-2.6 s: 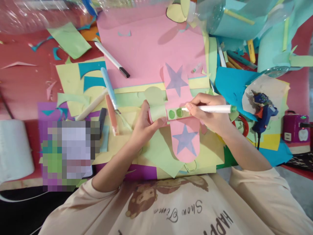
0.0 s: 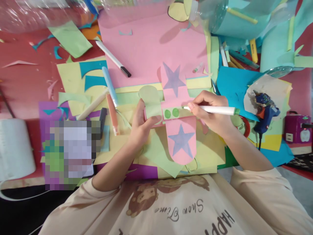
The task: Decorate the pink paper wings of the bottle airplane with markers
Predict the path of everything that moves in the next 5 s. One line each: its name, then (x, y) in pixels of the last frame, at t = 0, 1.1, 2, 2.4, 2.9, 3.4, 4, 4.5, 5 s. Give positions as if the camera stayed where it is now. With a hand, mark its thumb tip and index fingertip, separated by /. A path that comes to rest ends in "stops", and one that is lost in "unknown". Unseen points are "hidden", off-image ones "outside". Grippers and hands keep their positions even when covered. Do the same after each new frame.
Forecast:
right hand: (188, 106)/(195, 113) (189, 111)/(201, 119) (191, 103)/(200, 114) (188, 108)/(195, 114) (187, 111)/(196, 119) (187, 111)/(197, 117) stops

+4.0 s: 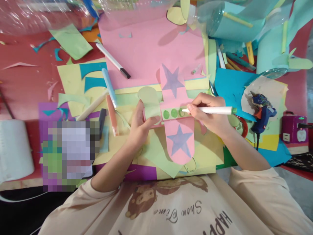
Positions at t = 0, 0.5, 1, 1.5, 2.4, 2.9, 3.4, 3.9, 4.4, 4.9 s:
white marker with green end: (209, 110) (209, 111) (210, 110) (210, 110) (210, 111) (211, 110) (211, 109) (213, 108) (217, 105) (219, 107)
right hand: (187, 107)/(195, 115) (187, 110)/(197, 118) (188, 107)/(196, 116) (189, 107)/(197, 117) (188, 108)/(197, 116) (190, 108)/(198, 117) (190, 108)/(198, 117) (191, 105)/(198, 116) (193, 103)/(200, 113) (197, 102)/(205, 113)

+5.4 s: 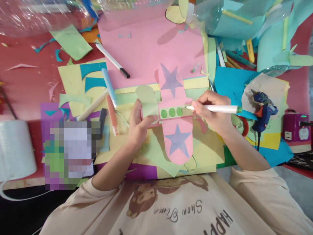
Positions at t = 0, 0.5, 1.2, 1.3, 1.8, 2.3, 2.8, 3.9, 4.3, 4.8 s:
right hand: (192, 103)/(199, 113) (190, 109)/(200, 118) (196, 104)/(206, 115) (197, 103)/(206, 115) (197, 101)/(205, 113) (192, 105)/(201, 115) (192, 108)/(203, 117) (193, 107)/(205, 117) (196, 101)/(205, 114) (194, 106)/(205, 117)

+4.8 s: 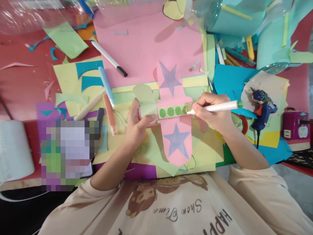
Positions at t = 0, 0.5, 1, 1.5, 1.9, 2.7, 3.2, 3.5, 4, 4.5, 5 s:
bottle airplane with pink star wings: (173, 110) (172, 111) (173, 111) (172, 111) (173, 110) (181, 109) (186, 106) (190, 105) stops
white marker with green end: (215, 108) (216, 105) (215, 108) (216, 106) (216, 107) (231, 105) (211, 106) (201, 97) (191, 102) (191, 102) (195, 99)
left hand: (154, 116)/(152, 99) (155, 116)/(152, 101) (154, 116)/(151, 101) (154, 116)/(152, 100) (154, 115)/(152, 101) (164, 116)/(155, 101) (171, 119)/(162, 100) (177, 118)/(168, 98) (177, 121)/(168, 105) (178, 121)/(168, 109) (177, 121)/(169, 105)
right hand: (192, 105)/(204, 116) (195, 100)/(203, 112) (191, 106)/(205, 116) (195, 100)/(203, 113) (194, 105)/(205, 116) (216, 92)/(210, 100) (194, 99)/(193, 109) (172, 96)/(187, 102) (164, 104)/(183, 109) (170, 102)/(185, 108) (172, 98)/(186, 103)

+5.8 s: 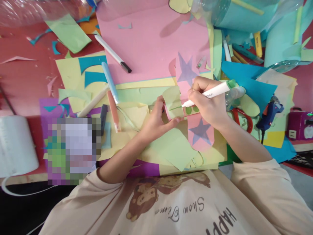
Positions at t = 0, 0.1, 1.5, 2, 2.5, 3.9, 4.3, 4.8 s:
white marker with green end: (209, 93) (209, 93) (207, 123) (203, 128) (200, 130) (202, 120) (202, 123) (202, 126)
right hand: (183, 89)/(200, 100) (186, 88)/(202, 99) (191, 116)/(190, 119) (188, 121)/(188, 124) (184, 125)/(186, 128) (186, 119)/(185, 114) (185, 121)/(184, 118) (185, 123)/(183, 124)

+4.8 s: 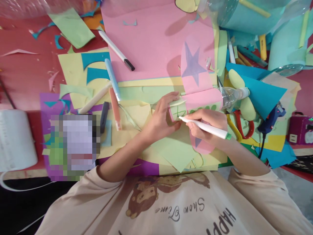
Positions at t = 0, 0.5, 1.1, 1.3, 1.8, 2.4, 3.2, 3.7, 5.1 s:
white marker with green end: (205, 127) (203, 129) (204, 121) (204, 120) (207, 123) (211, 126) (216, 123) (199, 124) (215, 123)
left hand: (184, 122)/(181, 99) (184, 122)/(181, 98) (180, 120)/(181, 99) (180, 120)/(181, 99) (181, 120)/(181, 98) (180, 119)/(179, 97) (182, 119)/(172, 108) (185, 122)/(167, 115) (181, 121)/(171, 111)
right hand: (188, 124)/(186, 124) (187, 124)/(188, 130) (187, 120)/(185, 112) (188, 118)/(186, 113) (190, 119)/(189, 118) (192, 120)/(194, 125) (198, 118)/(196, 119) (186, 126)/(179, 119) (197, 119)/(195, 122)

